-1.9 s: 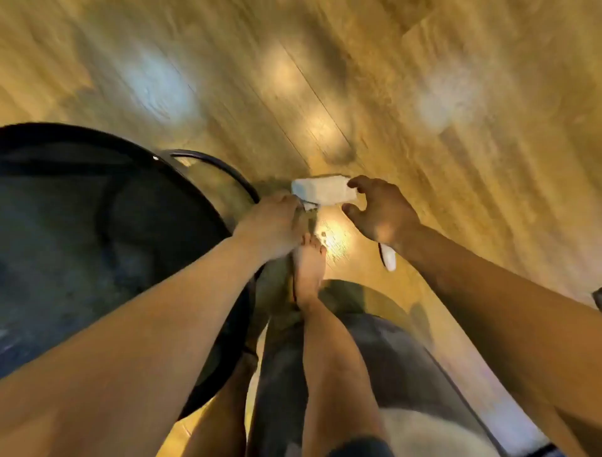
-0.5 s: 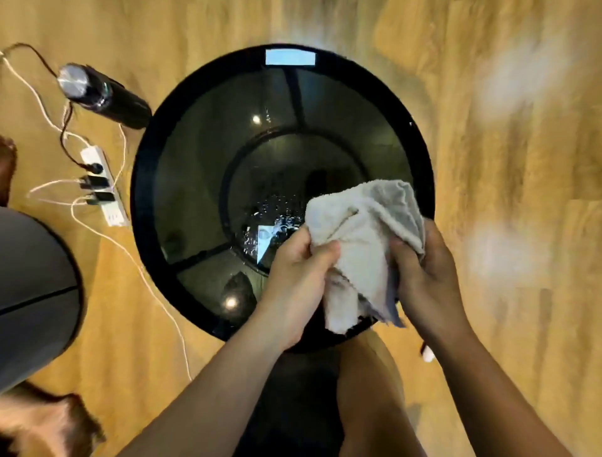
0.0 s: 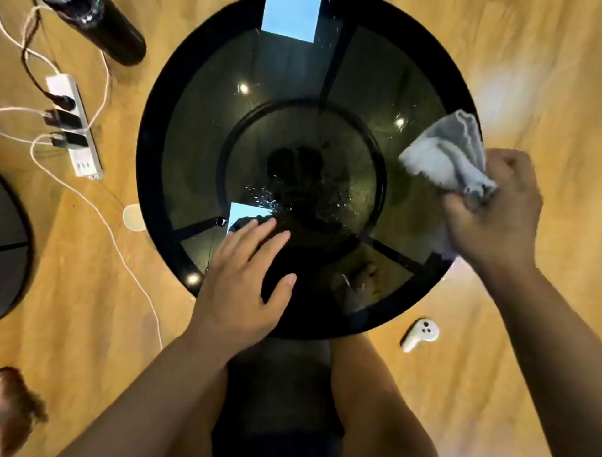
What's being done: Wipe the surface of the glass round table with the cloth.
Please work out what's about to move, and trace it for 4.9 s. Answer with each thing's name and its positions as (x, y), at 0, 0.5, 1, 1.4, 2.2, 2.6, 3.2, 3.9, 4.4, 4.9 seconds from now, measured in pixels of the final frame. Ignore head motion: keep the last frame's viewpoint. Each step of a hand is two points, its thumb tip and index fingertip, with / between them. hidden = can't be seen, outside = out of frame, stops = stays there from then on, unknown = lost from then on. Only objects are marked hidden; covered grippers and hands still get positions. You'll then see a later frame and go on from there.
light grey cloth: (453, 162) (430, 92) (351, 243) (314, 290) (395, 178) (296, 312) (421, 142) (462, 179) (299, 332) (292, 393)
left hand: (298, 278)/(293, 237) (308, 306)/(309, 259) (297, 297)/(292, 253) (275, 290)/(267, 247) (275, 290)/(269, 249) (268, 288)/(260, 248) (271, 287)/(265, 250) (268, 284)/(259, 247) (255, 298)/(250, 267) (262, 367)/(281, 364)
right hand: (455, 177)/(460, 145) (412, 98)/(436, 74) (326, 261)/(333, 243) (314, 294)/(314, 273) (381, 196)/(397, 183) (300, 321)/(301, 299) (406, 168)/(422, 160) (463, 203)/(468, 189) (303, 331)/(309, 322) (312, 389)/(318, 379)

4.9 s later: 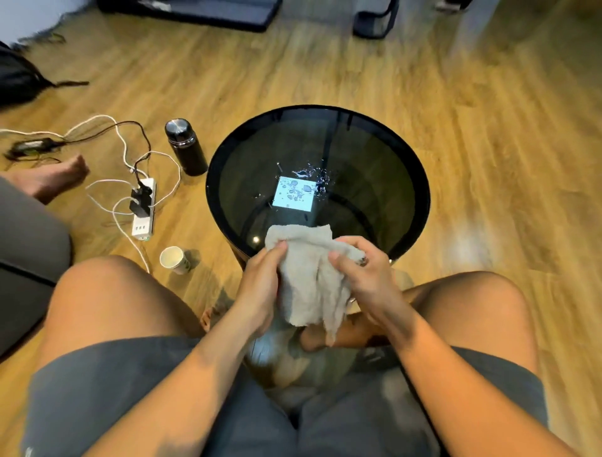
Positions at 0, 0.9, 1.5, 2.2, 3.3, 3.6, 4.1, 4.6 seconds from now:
light grey cloth: (310, 275) (336, 226) (269, 243) (302, 257) (259, 247) (385, 246) (258, 241) (363, 239)
left hand: (285, 245)/(301, 243) (294, 229)/(279, 214) (243, 284)/(247, 244) (272, 278)/(284, 274) (234, 263)/(252, 252) (366, 282)/(365, 272) (226, 263)/(244, 247) (344, 252)/(352, 242)
right hand: (327, 255)/(331, 245) (394, 180)/(399, 179) (262, 277)/(268, 263) (306, 292)/(311, 279) (284, 274)/(282, 261) (396, 248)/(395, 242) (270, 259)/(266, 243) (376, 235)/(372, 227)

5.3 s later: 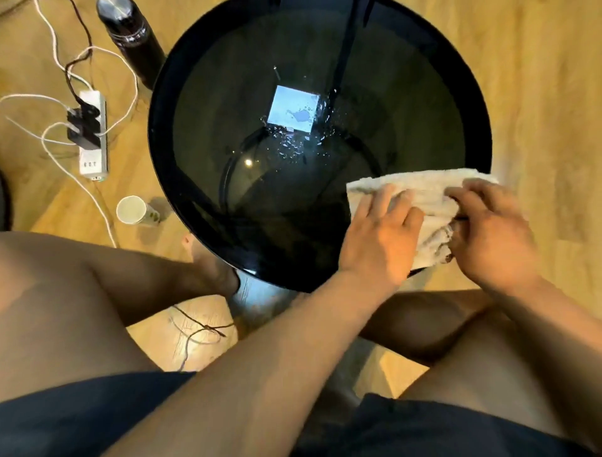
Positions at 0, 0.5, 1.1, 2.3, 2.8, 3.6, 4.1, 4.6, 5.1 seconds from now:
light grey cloth: (428, 207) (248, 194) (292, 176) (272, 146) (297, 134) (356, 120) (302, 97) (263, 80) (396, 95)
left hand: (389, 236)/(387, 228) (231, 240)/(223, 203) (269, 218)/(274, 161) (272, 192)/(278, 146) (265, 176)/(272, 133) (334, 161)/(341, 117) (299, 138)/(313, 87) (230, 138)/(235, 85) (383, 134)/(398, 88)
right hand: (447, 221)/(445, 194) (258, 215)/(244, 191) (291, 228)/(290, 193) (313, 183)/(301, 162) (289, 165)/(282, 150) (353, 166)/(351, 136) (333, 142)/(325, 116) (247, 121)/(247, 95) (417, 142)/(408, 116)

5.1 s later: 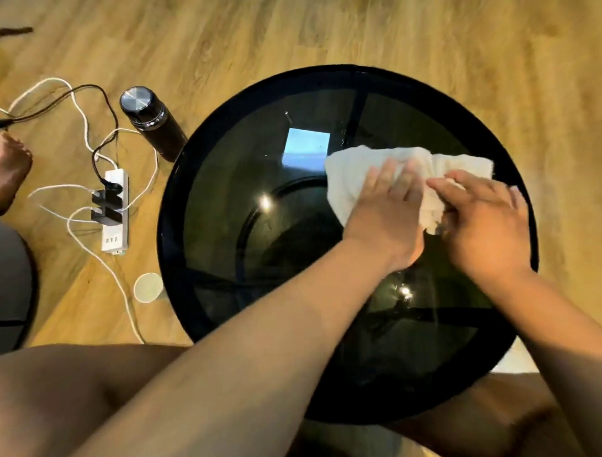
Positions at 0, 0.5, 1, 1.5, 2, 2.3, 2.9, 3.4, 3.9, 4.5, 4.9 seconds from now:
light grey cloth: (414, 174) (219, 156) (412, 156) (281, 123) (377, 91) (255, 91) (377, 433) outside (256, 413) (238, 302) (223, 109)
left hand: (405, 217)/(416, 167) (204, 206)/(214, 155) (390, 177)/(416, 140) (270, 155)/(286, 109) (356, 113)/(374, 75) (231, 154)/(240, 114) outside/(375, 425) outside (191, 394)/(284, 377) (129, 228)/(150, 206) (148, 234)/(154, 209)
right hand: (444, 222)/(429, 192) (240, 193)/(229, 166) (435, 195)/(429, 164) (325, 146)/(305, 123) (383, 125)/(383, 98) (263, 130)/(247, 98) outside/(367, 432) (423, 437)/(409, 433) outside/(249, 377) (203, 303)/(216, 275) (197, 106)/(222, 88)

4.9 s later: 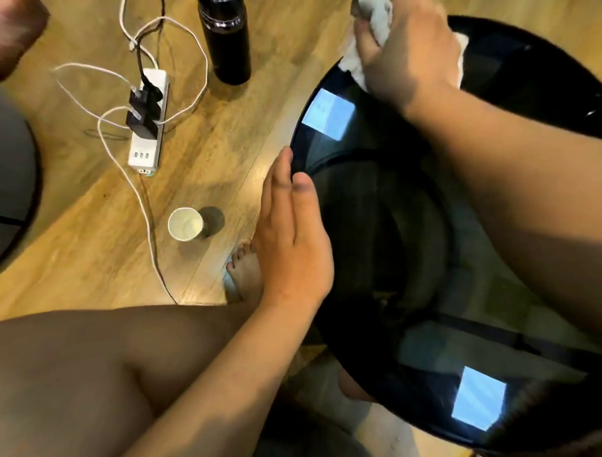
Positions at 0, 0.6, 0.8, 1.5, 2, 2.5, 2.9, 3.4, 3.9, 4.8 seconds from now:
light grey cloth: (386, 38) (461, 373) (453, 367) (463, 67) (484, 442) (521, 252) (531, 46) (553, 341) (584, 139) (565, 340)
left hand: (295, 179)/(285, 144) (398, 222)/(390, 164) (411, 261)/(400, 190) (409, 259)/(386, 185) (464, 302)/(452, 229) (474, 334)/(462, 261) (467, 334)/(457, 260) (477, 332)/(454, 257) (469, 338)/(453, 263) (478, 328)/(469, 259)
right hand: (365, 21)/(391, 6) (437, 410)/(450, 379) (407, 380)/(428, 354) (450, 54)/(460, 54) (464, 449)/(482, 426) (492, 253)/(508, 235) (526, 34)/(541, 46) (520, 377)/(526, 350) (572, 128)/(589, 130) (559, 338)/(558, 327)

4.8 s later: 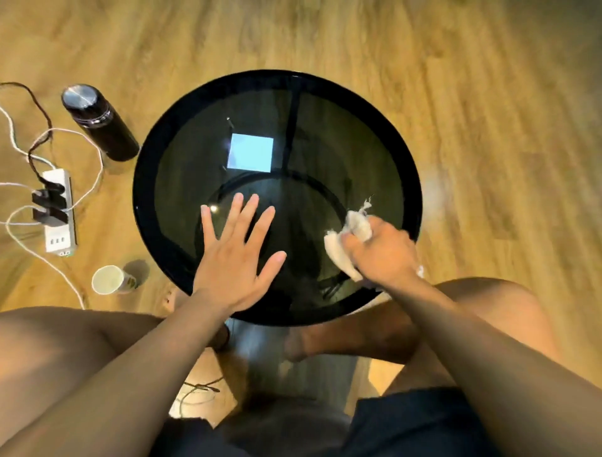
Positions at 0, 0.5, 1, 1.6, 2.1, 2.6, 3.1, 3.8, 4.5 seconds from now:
light grey cloth: (353, 240) (209, 292) (267, 278) (306, 285) (295, 313) (293, 341) (302, 340) (308, 304) (334, 230)
left hand: (281, 250)/(268, 213) (211, 267)/(170, 238) (215, 248)/(240, 235) (322, 303)/(292, 235) (260, 305)/(253, 275) (216, 334)/(203, 301) (233, 344)/(208, 277) (259, 326)/(258, 279) (227, 285)/(215, 259)
right hand: (341, 239)/(354, 235) (201, 266)/(191, 279) (276, 256)/(276, 224) (272, 248)/(276, 219) (311, 278)/(299, 248) (345, 326)/(347, 279) (362, 297)/(368, 271) (327, 293)/(334, 268) (345, 251)/(352, 223)

